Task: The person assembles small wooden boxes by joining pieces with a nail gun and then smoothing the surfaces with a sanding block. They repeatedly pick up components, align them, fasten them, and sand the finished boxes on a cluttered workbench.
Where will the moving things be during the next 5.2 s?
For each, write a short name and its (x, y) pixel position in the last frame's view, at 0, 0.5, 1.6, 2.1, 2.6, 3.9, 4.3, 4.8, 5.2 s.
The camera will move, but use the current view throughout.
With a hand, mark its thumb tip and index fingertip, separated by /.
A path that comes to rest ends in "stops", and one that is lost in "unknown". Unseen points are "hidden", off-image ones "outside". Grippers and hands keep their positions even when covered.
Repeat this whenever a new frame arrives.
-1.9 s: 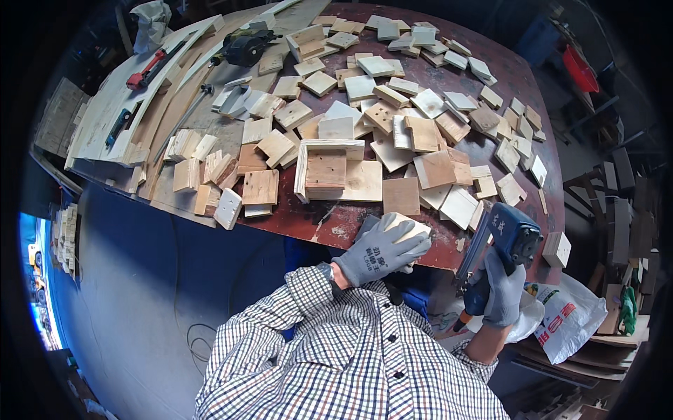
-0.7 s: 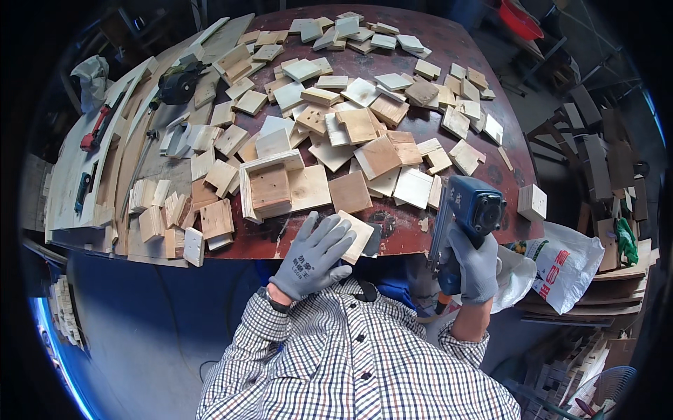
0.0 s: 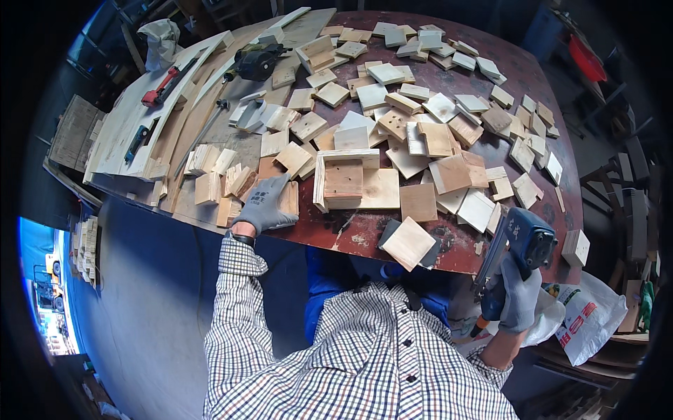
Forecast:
brown wood block with small holes: (284, 197) (282, 195) (344, 176) (297, 189) (279, 200) stops
knotted wood block with a split brown face: (308, 126) (308, 126) (308, 126) (308, 126) (308, 126) (343, 174) stops
left hand: (292, 219)/(283, 174) (299, 228)/(282, 163) (346, 203)/(346, 162) (308, 208)/(294, 181) (290, 167)/(275, 145) (330, 197)/(347, 155) (344, 196)/(346, 159) (349, 201)/(319, 154) (346, 199)/(329, 170)
right hand: (505, 257)/(507, 252) (508, 254)/(507, 251) (505, 256)/(504, 255) (508, 255)/(510, 252) (508, 256)/(509, 255) (510, 267)/(509, 265) (513, 266)/(513, 265) (511, 263)/(511, 261) (510, 261)/(510, 257)

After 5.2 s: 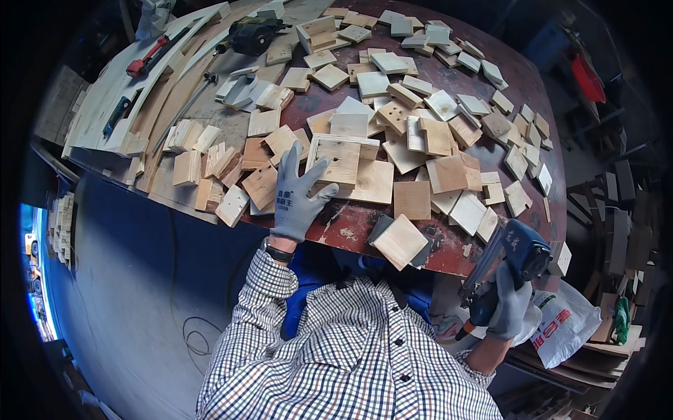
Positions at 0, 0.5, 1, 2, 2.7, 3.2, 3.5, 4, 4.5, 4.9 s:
knotted wood block with a split brown face: (336, 163) (337, 163) (336, 161) (336, 161) (313, 142) (328, 145) (332, 165) (327, 153) (340, 155) (339, 161)
left hand: (338, 189)/(322, 157) (344, 187)/(340, 163) (336, 185)/(334, 161) (327, 183)/(329, 157) (280, 148)/(294, 144) (309, 160)/(305, 142) (319, 167)/(322, 156) (312, 152)/(315, 138) (323, 174)/(328, 158) (336, 185)/(344, 169)

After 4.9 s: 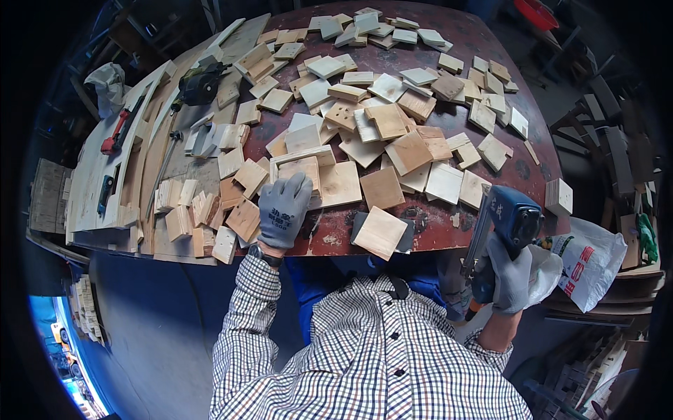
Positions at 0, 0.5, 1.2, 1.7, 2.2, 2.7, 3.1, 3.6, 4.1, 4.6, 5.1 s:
blue nail gun: (507, 225) (504, 224) (506, 219) (501, 218) (501, 213) (495, 215) (495, 216) (499, 219) (501, 224) (517, 234) (522, 235)
cream wood block with yellowish edge: (348, 92) (348, 92) (348, 92) (348, 92) (348, 92) (348, 92) (348, 92) (348, 92) (348, 92) (344, 96) (299, 100)
left hand: (306, 199)/(307, 182) (308, 201)/(296, 162) (312, 200)/(286, 170) (311, 200)/(295, 173) (312, 205)/(279, 173) (315, 202)/(294, 180) (312, 204)/(292, 181) (312, 206)/(292, 181) (309, 184)/(264, 138) (354, 103)/(330, 84) (298, 124)/(292, 77)
right hand: (490, 238)/(489, 237) (487, 238)/(485, 235) (491, 235)/(492, 229) (485, 234)/(487, 231) (486, 229)/(486, 226) (480, 232)/(480, 230) (482, 232)/(481, 230) (484, 232)/(482, 232) (483, 239)/(488, 231) (497, 246)/(497, 243) (502, 246)/(501, 244)

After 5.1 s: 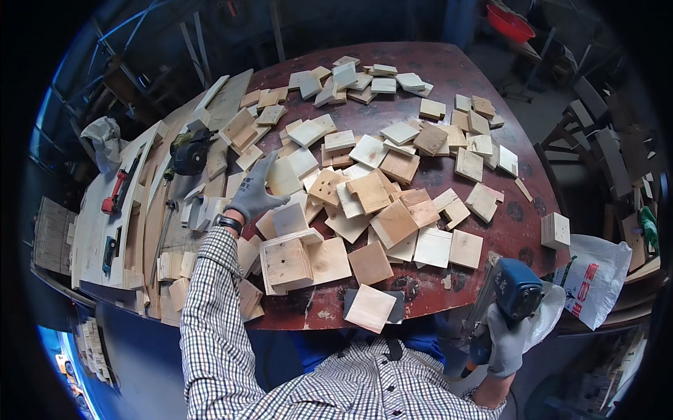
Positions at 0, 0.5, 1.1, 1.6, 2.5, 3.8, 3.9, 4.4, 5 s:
blue nail gun: (511, 294) (514, 297) (485, 287) (483, 284) (485, 291) (489, 292) stops
knotted wood block with a split brown face: (286, 261) (286, 261) (287, 260) (289, 260) (246, 259) (249, 262) (238, 260) (285, 261) (287, 258)
cream wood block with yellowish edge: (282, 176) (258, 196) stops
left hand: (285, 199)/(273, 152) (262, 190)/(244, 171) (305, 278)/(282, 255) (307, 278)/(289, 255) (228, 275)/(242, 260) (233, 283)/(233, 264) (235, 280)/(231, 265) (293, 282)/(291, 260) (296, 281)/(286, 262)
right hand: (491, 309)/(490, 305) (490, 315)/(495, 306) (467, 309)/(471, 296) (464, 307)/(468, 296) (464, 312)/(468, 303) (470, 313)/(472, 303) stops

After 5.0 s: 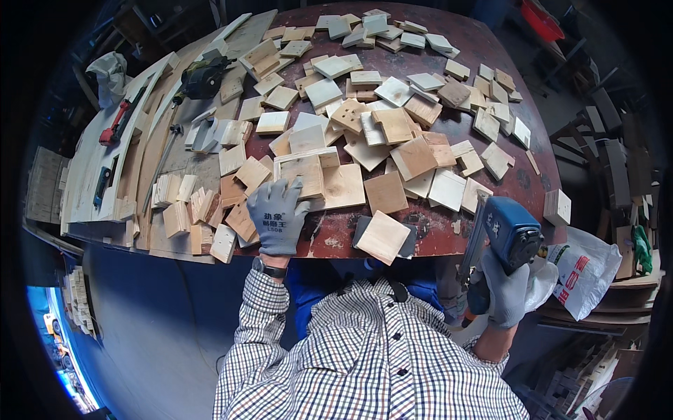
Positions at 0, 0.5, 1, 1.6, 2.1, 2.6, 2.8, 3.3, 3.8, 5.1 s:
blue nail gun: (505, 237) (502, 239) (504, 238) (513, 237) (510, 233) (507, 232) (507, 239) (512, 240) (517, 245) (514, 246)
pale square wood piece: (383, 237) (383, 237) (383, 237) (383, 237) (383, 237) (383, 237) (390, 235) (304, 180) (307, 179) (299, 179)
knotted wood block with a split brown face: (302, 177) (301, 179) (302, 179) (254, 188) (201, 179) (197, 189) stops
left hand: (305, 206)/(298, 183) (311, 201)/(301, 161) (306, 202)/(305, 163) (227, 200)/(237, 188) (188, 178)/(194, 176) (351, 237)/(333, 195) (395, 269)/(410, 225) (327, 204)/(306, 156) (323, 201)/(311, 159) (389, 210)/(383, 161)

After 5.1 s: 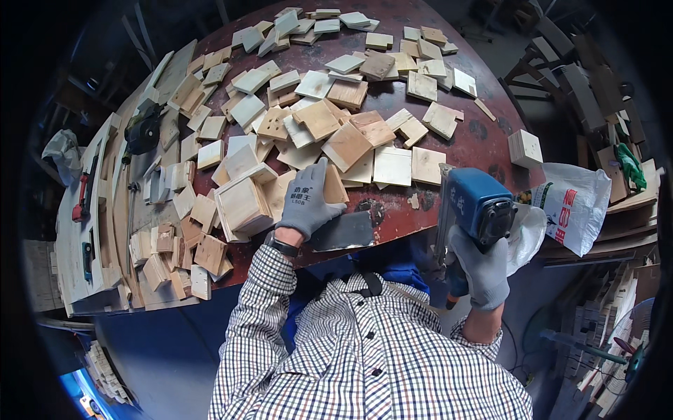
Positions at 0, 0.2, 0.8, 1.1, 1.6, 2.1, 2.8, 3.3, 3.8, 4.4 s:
blue nail gun: (474, 210) (477, 210) (468, 196) (451, 199) (446, 198) (428, 194) (445, 201) (428, 199) (302, 184) (276, 183)
left hand: (341, 205)/(320, 158) (336, 220)/(313, 163) (260, 225)/(253, 203) (254, 224)/(246, 201) (268, 229)/(232, 195) (286, 223)/(214, 221) (272, 202)/(247, 197) (271, 231)/(214, 241) (264, 229)/(242, 197) (263, 221)/(243, 198)
right hand: (453, 232)/(452, 225) (455, 231)/(455, 226) (453, 222)/(456, 210) (433, 228)/(436, 214) (434, 224)/(435, 216) (415, 222)/(417, 213) (431, 230)/(431, 220) (418, 222)/(418, 217) (296, 203)/(309, 200) (278, 203)/(287, 201)

